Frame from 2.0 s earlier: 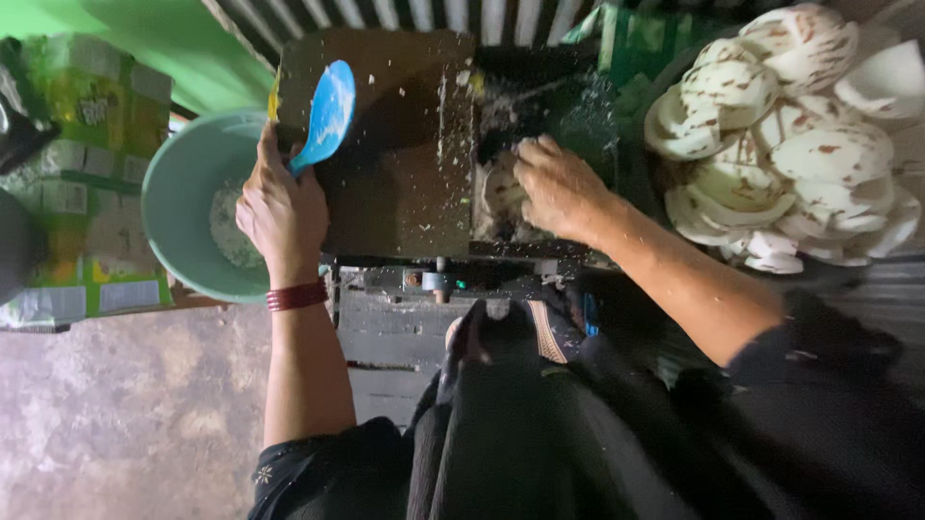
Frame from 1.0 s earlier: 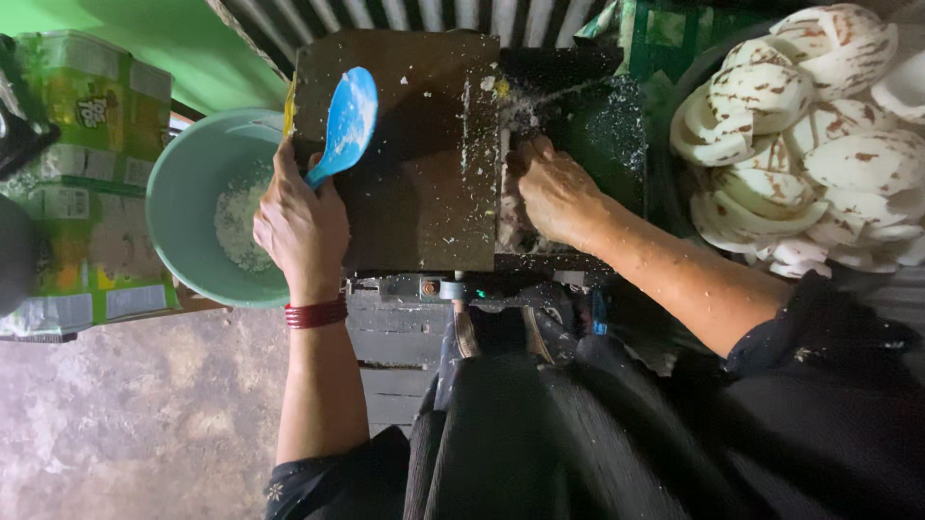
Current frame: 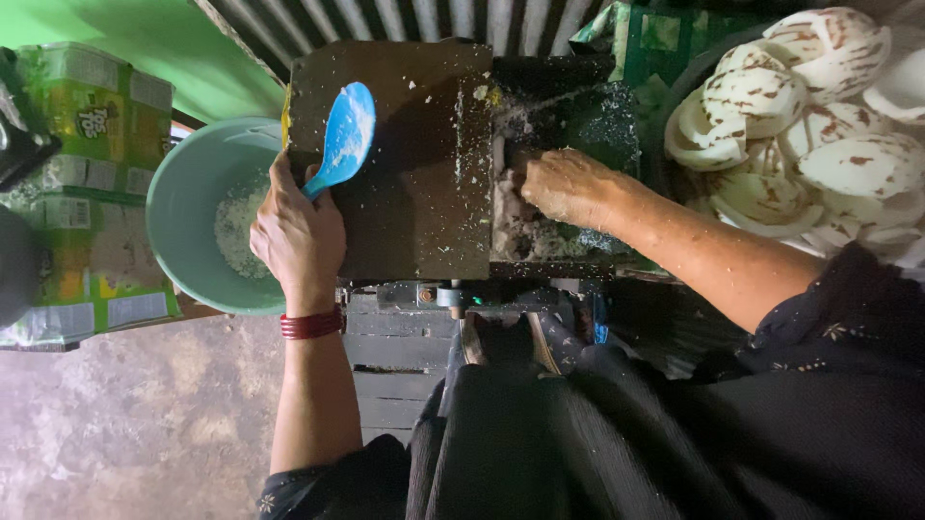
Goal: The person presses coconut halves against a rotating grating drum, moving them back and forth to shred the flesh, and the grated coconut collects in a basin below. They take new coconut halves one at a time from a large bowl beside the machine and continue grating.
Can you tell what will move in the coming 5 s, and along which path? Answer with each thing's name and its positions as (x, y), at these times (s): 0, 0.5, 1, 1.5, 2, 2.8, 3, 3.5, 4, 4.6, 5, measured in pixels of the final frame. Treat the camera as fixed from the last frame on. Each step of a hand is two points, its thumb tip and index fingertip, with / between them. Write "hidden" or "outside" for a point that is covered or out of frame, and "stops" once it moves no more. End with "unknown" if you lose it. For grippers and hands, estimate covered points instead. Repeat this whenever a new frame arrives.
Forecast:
blue plastic spoon: (347, 136) (346, 133) (350, 131) (342, 120) (334, 116) (337, 114) (340, 111) (341, 115) (340, 121) stops
peeled coconut piece: (515, 194) (514, 195) (512, 190) (500, 165) hidden hidden hidden hidden hidden hidden hidden
white coconut half: (899, 90) (899, 90) (899, 90) (899, 90) (899, 90) (849, 71) (572, 135) (522, 149) (516, 164) (515, 172) (513, 175)
right hand: (545, 192)/(552, 196) (543, 188)/(544, 193) (539, 187)/(540, 190) (513, 176)/(517, 184) (686, 147)/(667, 106) (922, 102)/(905, 63) (599, 122)/(568, 93) (557, 166)/(537, 153) (550, 178)/(540, 173) (554, 179)/(550, 175) (543, 188)/(546, 187)

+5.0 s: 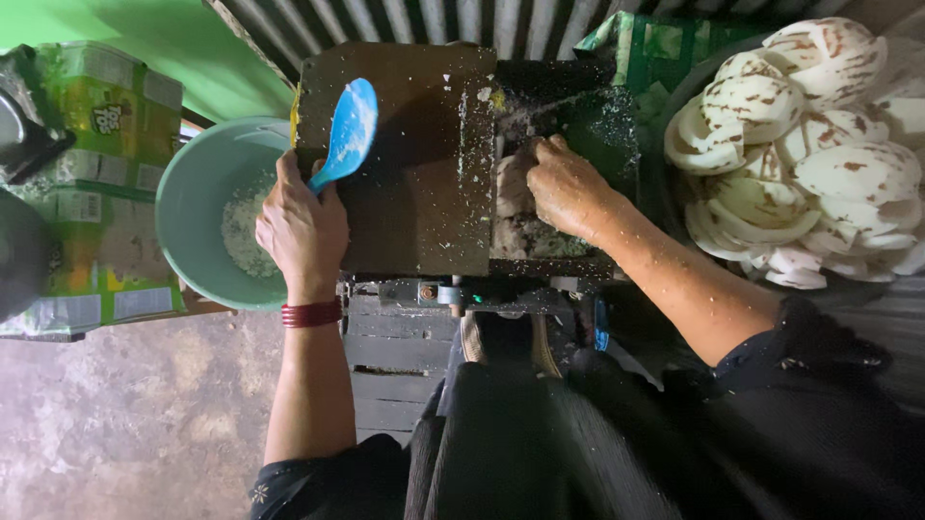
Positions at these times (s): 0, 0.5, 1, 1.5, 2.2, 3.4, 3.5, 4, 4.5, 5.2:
right hand: (547, 196)/(550, 195) (550, 214)/(549, 198) (542, 209)/(545, 210) (531, 203)/(533, 204) (550, 194)/(553, 199) (541, 194)/(546, 194) (534, 194)/(536, 196) (534, 194)/(535, 196) (538, 187)/(541, 192) (515, 198)/(516, 200)

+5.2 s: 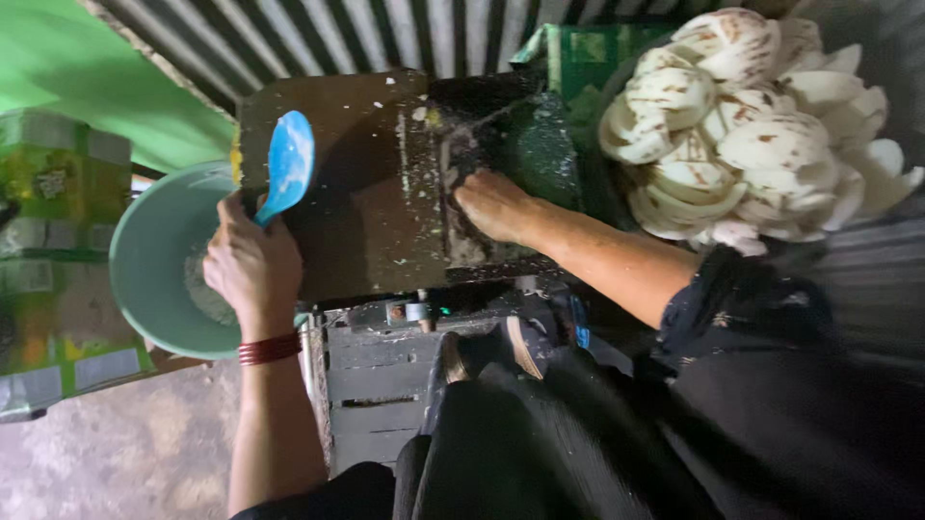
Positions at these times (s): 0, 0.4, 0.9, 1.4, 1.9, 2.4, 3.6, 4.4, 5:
brown-speckled coconut half: (723, 43) (722, 41) (725, 50) (475, 174) (463, 161) (469, 163) (464, 173) (468, 185) (470, 190)
right hand: (470, 205)/(472, 207) (737, 77)/(707, 38) (757, 73)/(753, 25) (500, 202)/(487, 175) (491, 178)/(486, 161) (508, 170)/(497, 152) (485, 200)/(481, 191) (487, 196)/(491, 199) (492, 191)/(496, 194)

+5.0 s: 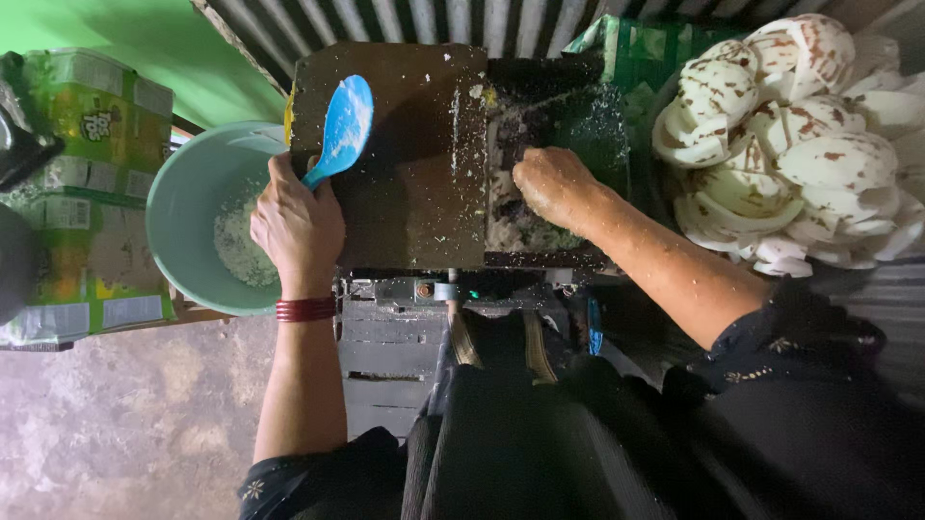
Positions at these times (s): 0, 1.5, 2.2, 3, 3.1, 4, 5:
blue plastic spoon: (345, 129) (331, 132) (329, 133) (324, 137) (325, 137) (325, 134) (336, 123)
brown-speckled coconut half: (812, 120) (812, 120) (723, 149) (689, 124) (689, 124) (704, 97) (512, 147)
small speckled coconut half: (718, 88) (718, 88) (718, 88) (718, 88) (718, 88) (725, 57) (521, 222)
smooth white coconut half: (887, 110) (887, 110) (887, 110) (920, 78) (908, 81) (886, 99) (886, 99)
left hand: (316, 163)/(290, 160) (315, 179)/(287, 167) (314, 174)/(289, 170) (313, 182)/(284, 175) (308, 176)/(287, 176) (311, 175)/(287, 170) (320, 169)/(290, 161)
right hand: (535, 183)/(538, 187) (680, 166)/(674, 134) (732, 116)/(717, 121) (887, 119)/(909, 84) (864, 124)/(892, 94) (691, 113)/(689, 60) (525, 148)/(529, 138)

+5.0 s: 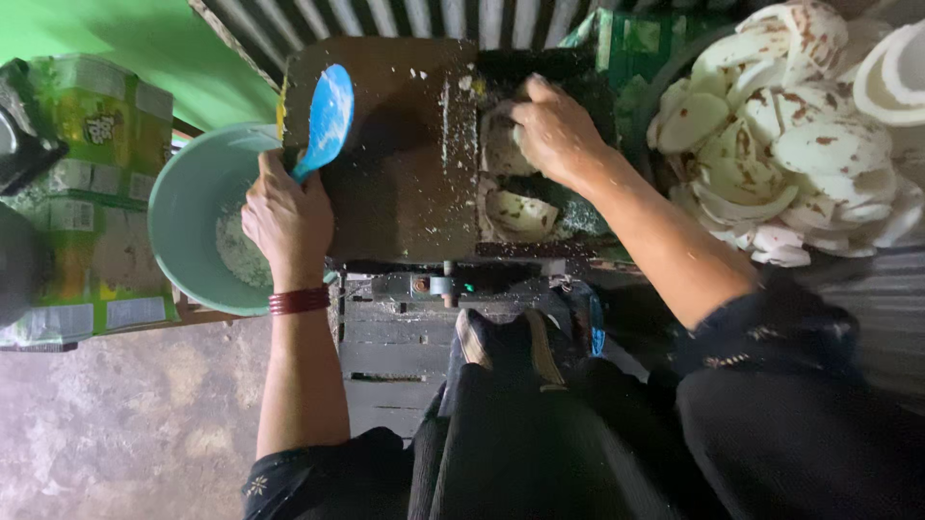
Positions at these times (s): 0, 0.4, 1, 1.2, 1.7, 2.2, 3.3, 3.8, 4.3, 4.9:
blue plastic spoon: (328, 118) (332, 122) (337, 125) (337, 123) (339, 125) (341, 124) (340, 129) stops
brown-speckled coconut half: (507, 142) (508, 156) (503, 157) (505, 153) (505, 156) (505, 157) (504, 160) stops
right hand: (520, 142)/(523, 132) (536, 171)/(530, 150) (535, 177)/(534, 175) (533, 174)/(524, 161) (541, 171)/(539, 163) (530, 166)/(531, 154) (517, 158)/(532, 166) (525, 174)/(527, 176) (535, 170)/(538, 172) (523, 178)/(532, 180)

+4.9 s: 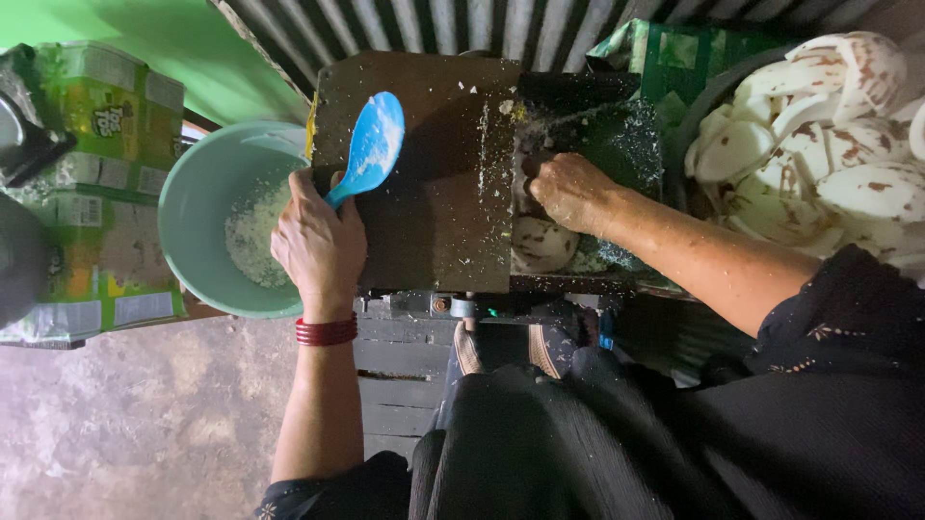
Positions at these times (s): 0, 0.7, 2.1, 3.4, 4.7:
small speckled coconut half: (545, 243) (559, 230) (539, 156) (533, 164) (531, 182)
right hand: (547, 193)/(557, 196) (569, 243)/(549, 204) (569, 175)/(565, 161) (562, 193)/(561, 179) (552, 214)/(553, 203)

